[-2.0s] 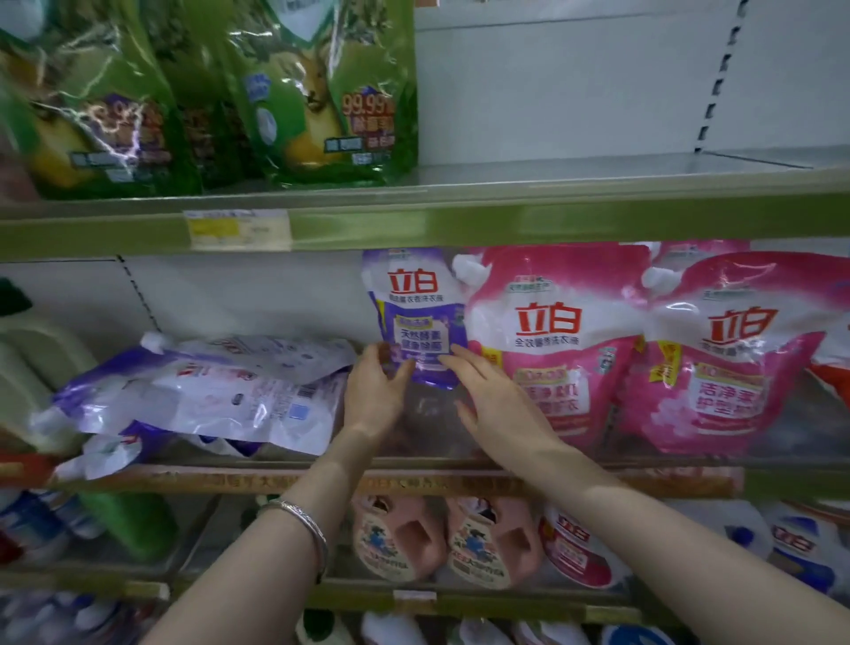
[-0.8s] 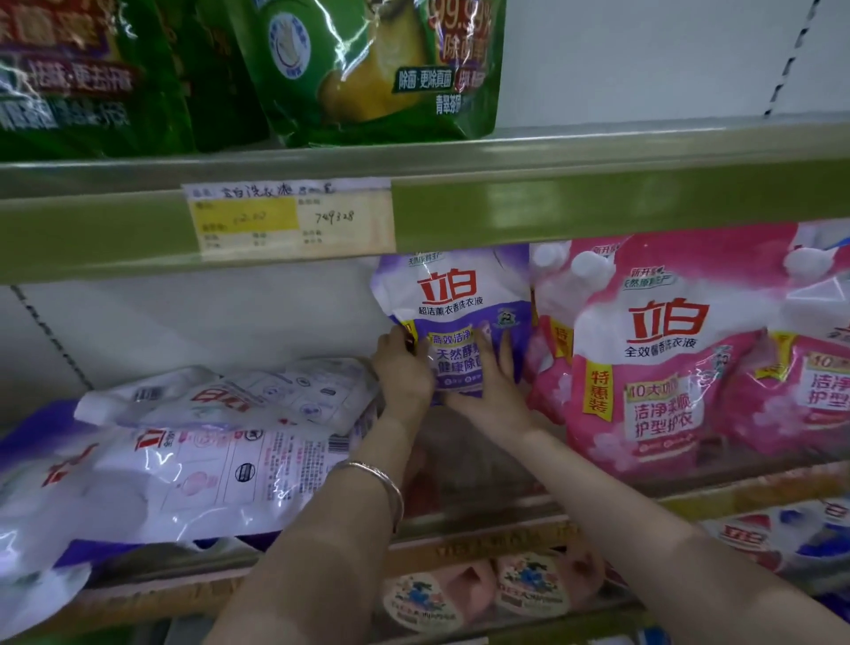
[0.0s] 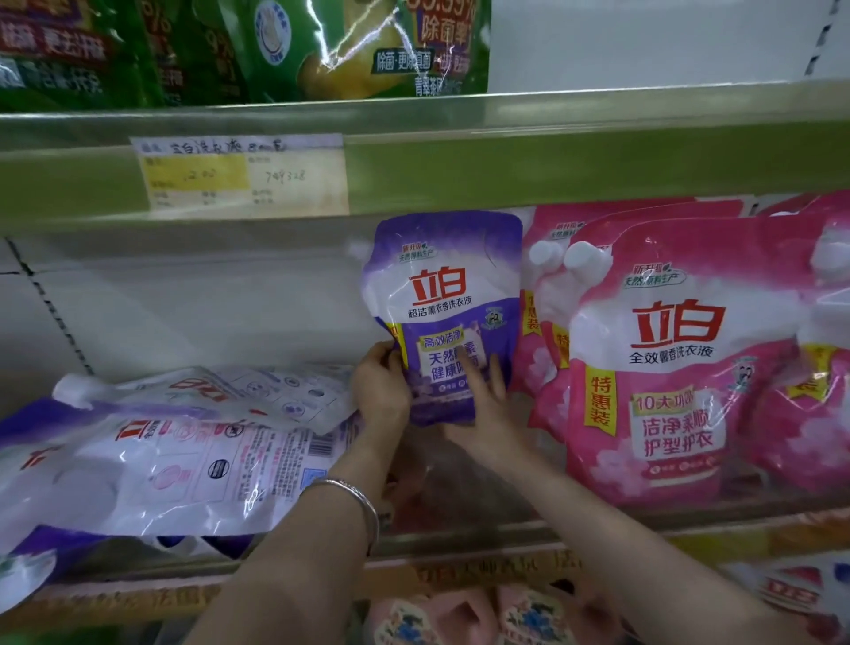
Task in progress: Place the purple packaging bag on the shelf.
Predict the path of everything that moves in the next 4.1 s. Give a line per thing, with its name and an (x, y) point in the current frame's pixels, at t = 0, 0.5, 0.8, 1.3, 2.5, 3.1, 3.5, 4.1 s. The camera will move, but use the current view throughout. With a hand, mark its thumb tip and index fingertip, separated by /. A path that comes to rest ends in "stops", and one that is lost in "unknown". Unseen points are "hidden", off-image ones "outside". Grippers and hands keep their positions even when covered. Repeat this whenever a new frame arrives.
purple detergent pouch: (444, 317) (438, 320) (437, 319) (437, 318) (381, 321) stops
purple detergent pouch: (226, 394) (226, 394) (226, 394) (226, 394) (218, 387) (238, 337) (416, 344) (440, 360)
left hand: (390, 352)/(401, 350) (366, 355)/(375, 359) (366, 354)/(375, 358) (380, 358)/(368, 343) (144, 397)/(151, 392) (109, 343)/(115, 331) (310, 304)/(311, 301) (357, 318)/(359, 321)
right hand: (438, 423)/(460, 346) (429, 438)/(440, 351) (427, 438)/(428, 361) (413, 438)/(428, 364) (320, 390)/(300, 387) (344, 335)/(342, 334) (505, 344)/(499, 350) (513, 347)/(513, 338)

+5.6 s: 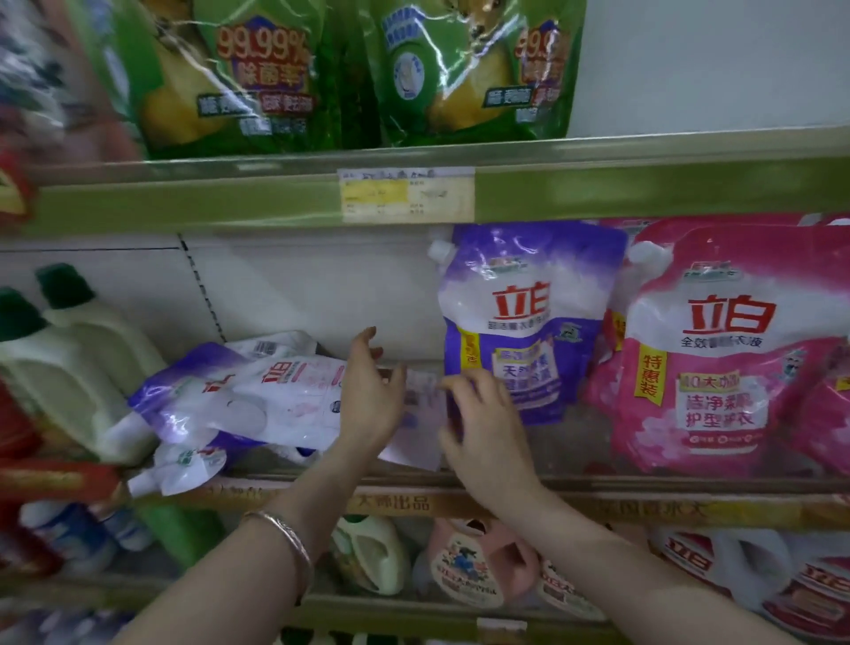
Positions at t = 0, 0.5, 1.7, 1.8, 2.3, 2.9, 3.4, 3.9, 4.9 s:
purple detergent pouch: (463, 254) (463, 254) (463, 254) (463, 254) (463, 254) (463, 254) (465, 272) (466, 282) (340, 285)
purple detergent pouch: (525, 322) (525, 322) (525, 322) (525, 322) (525, 322) (525, 322) (487, 303) (502, 304) (414, 310)
pink detergent pouch: (319, 402) (308, 403) (496, 356) (496, 356) (538, 352) (537, 361) stops
left hand: (401, 360)/(375, 324) (220, 390)/(197, 381) (461, 398)/(453, 374) (463, 397)/(458, 376) (499, 395)/(496, 368) (406, 355)/(405, 333) (453, 325)/(453, 314) (442, 322)/(447, 329) (321, 317)/(331, 322)
right hand: (443, 424)/(442, 381) (346, 464)/(336, 392) (568, 356)/(560, 365) (567, 364)/(582, 358) (498, 401)/(520, 349) (405, 413)/(421, 359) (424, 373)/(449, 362) (447, 350)/(456, 367) (347, 338)/(358, 354)

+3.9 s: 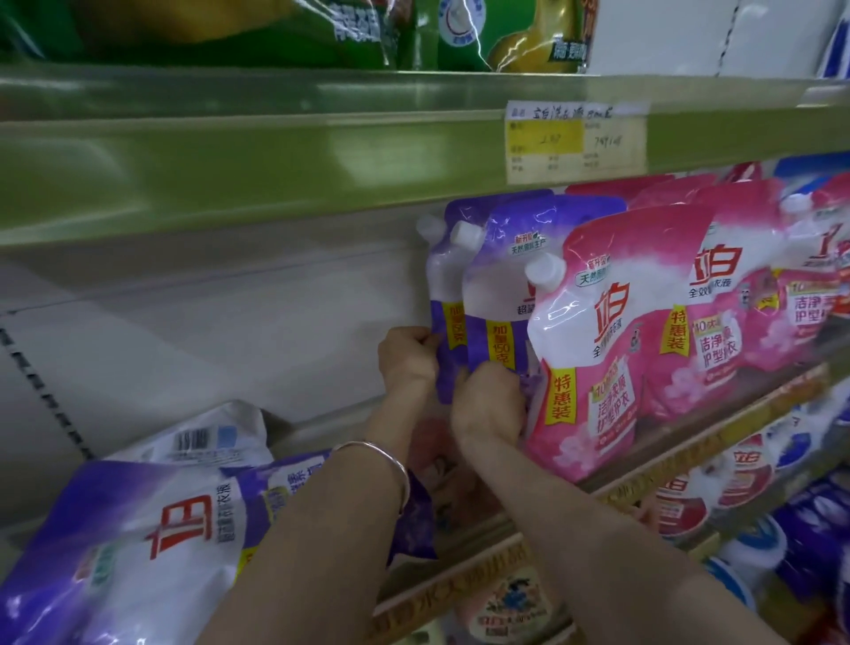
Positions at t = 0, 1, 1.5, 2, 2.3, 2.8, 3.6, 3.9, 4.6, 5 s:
purple detergent pouch: (449, 286) (297, 320) (284, 314) (309, 325) stops
purple detergent pouch: (505, 299) (414, 328) (409, 334) (426, 338) stops
pink detergent pouch: (604, 343) (604, 343) (604, 343) (599, 338) (576, 341) (542, 311) (517, 283) (520, 283) (510, 281) (508, 282)
left hand: (437, 336)/(442, 343) (278, 370)/(295, 372) (308, 365)/(292, 360) (578, 447)/(555, 398) (577, 426)/(541, 384) (540, 381)/(516, 356) (512, 345)/(483, 331) (513, 347)/(462, 318) (480, 325)/(437, 327) (481, 336)/(497, 325)
right hand: (467, 364)/(475, 380) (338, 386)/(348, 403) (331, 415)/(329, 429) (567, 491)/(559, 478) (610, 455)/(599, 396) (578, 406)/(559, 354) (539, 385)/(514, 334) (519, 385)/(569, 330) (510, 392)/(494, 325) (505, 383)/(490, 327)

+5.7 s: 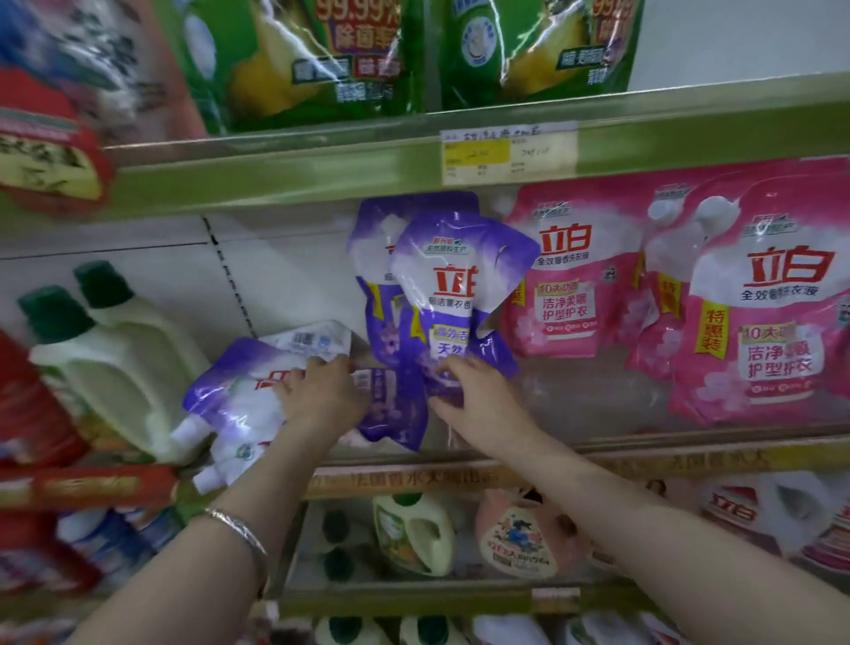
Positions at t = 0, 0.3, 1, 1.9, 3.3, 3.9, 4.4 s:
purple detergent pouch: (286, 395) (305, 399) (341, 361) (487, 325) (543, 342) stops
purple detergent pouch: (305, 346) (305, 346) (305, 346) (305, 346) (287, 387) (308, 326) (322, 311)
left hand: (367, 386)/(347, 367) (295, 376)/(261, 357) (250, 293)/(271, 288) (540, 269)/(530, 194) (281, 404)/(313, 394) (253, 287)/(270, 256) (284, 368)/(238, 314)
right hand: (430, 397)/(435, 373) (344, 451)/(351, 388) (393, 406)/(390, 408) (550, 344)/(569, 339) (330, 414)/(330, 367) (317, 330)/(335, 319) (330, 360)/(354, 330)

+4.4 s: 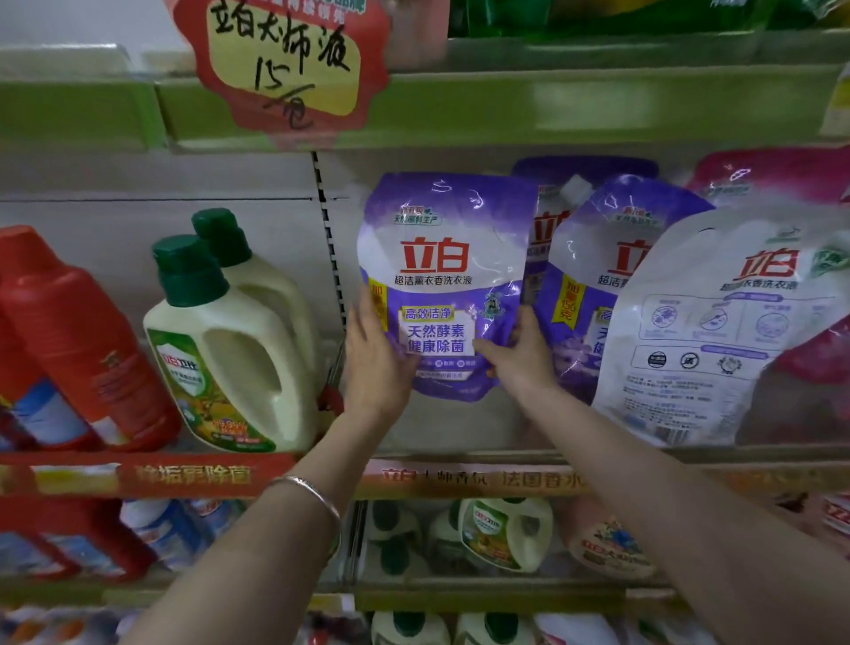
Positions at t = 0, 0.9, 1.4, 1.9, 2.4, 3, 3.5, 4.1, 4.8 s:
purple detergent pouch: (724, 319) (724, 319) (724, 319) (724, 319) (706, 308) (444, 313) (449, 294) (462, 311) (443, 303)
purple detergent pouch: (441, 286) (401, 263) (403, 260) (399, 170) stops
left hand: (417, 348)/(367, 285) (393, 327)/(352, 289) (396, 327)/(349, 291) (536, 360)/(544, 334) (635, 363)/(608, 377) (390, 363)/(385, 381) (463, 365)/(464, 371) (385, 325)/(375, 306) (373, 337)/(388, 344)
right hand: (466, 342)/(492, 310) (419, 346)/(450, 307) (436, 336)/(454, 309) (542, 381)/(546, 361) (628, 387)/(658, 385) (441, 397)/(490, 330) (459, 356)/(456, 316) (501, 378)/(490, 377) (503, 337)/(501, 333)

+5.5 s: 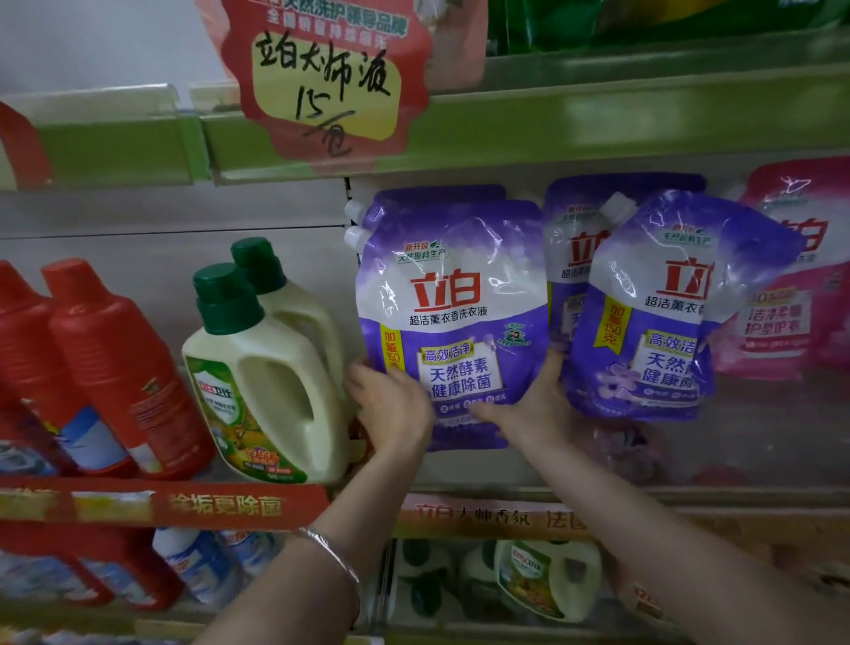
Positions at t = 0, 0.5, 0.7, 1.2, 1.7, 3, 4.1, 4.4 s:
purple detergent pouch: (675, 303) (675, 303) (675, 303) (675, 303) (699, 307) (703, 305) (516, 337) (647, 323)
purple detergent pouch: (452, 323) (435, 309) (433, 310) (429, 308) (399, 307) stops
left hand: (387, 366)/(370, 360) (407, 350)/(363, 320) (410, 360)/(370, 330) (451, 373)/(409, 329) (593, 342)/(576, 310) (575, 336)/(581, 343) (408, 365)/(413, 368) (525, 350)/(532, 354)
right hand: (474, 404)/(537, 348) (444, 394)/(504, 341) (444, 401)/(501, 341) (467, 400)/(512, 345) (698, 355)/(703, 349) (778, 308)/(752, 319) (598, 332)/(582, 347) (732, 323)/(706, 327)

